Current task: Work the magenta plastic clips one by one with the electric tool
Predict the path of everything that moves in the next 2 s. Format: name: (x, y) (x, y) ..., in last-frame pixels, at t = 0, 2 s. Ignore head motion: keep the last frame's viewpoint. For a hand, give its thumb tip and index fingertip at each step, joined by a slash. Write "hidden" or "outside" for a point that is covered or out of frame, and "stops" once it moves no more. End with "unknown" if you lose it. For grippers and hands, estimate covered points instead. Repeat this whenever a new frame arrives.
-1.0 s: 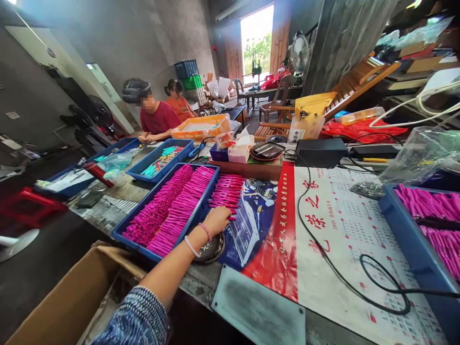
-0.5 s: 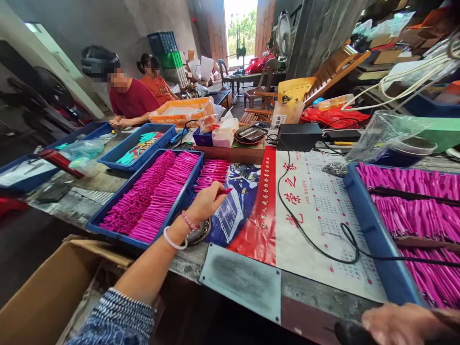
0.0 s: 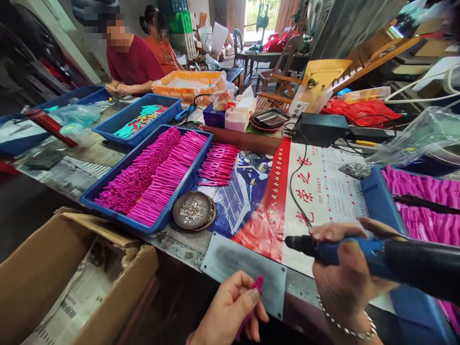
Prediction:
magenta plastic clip: (251, 302) (247, 272)
blue and black corded electric screwdriver: (377, 259) (323, 233)
left hand: (259, 286)/(255, 295) (245, 247)/(253, 258)
right hand: (339, 239)/(370, 223) (299, 218)/(320, 205)

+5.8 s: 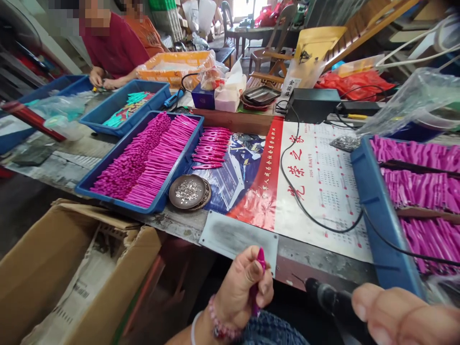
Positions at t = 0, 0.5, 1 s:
magenta plastic clip: (258, 279) (285, 301) (292, 302)
left hand: (258, 260)/(259, 269) (295, 299)/(290, 302) (304, 284)/(296, 294)

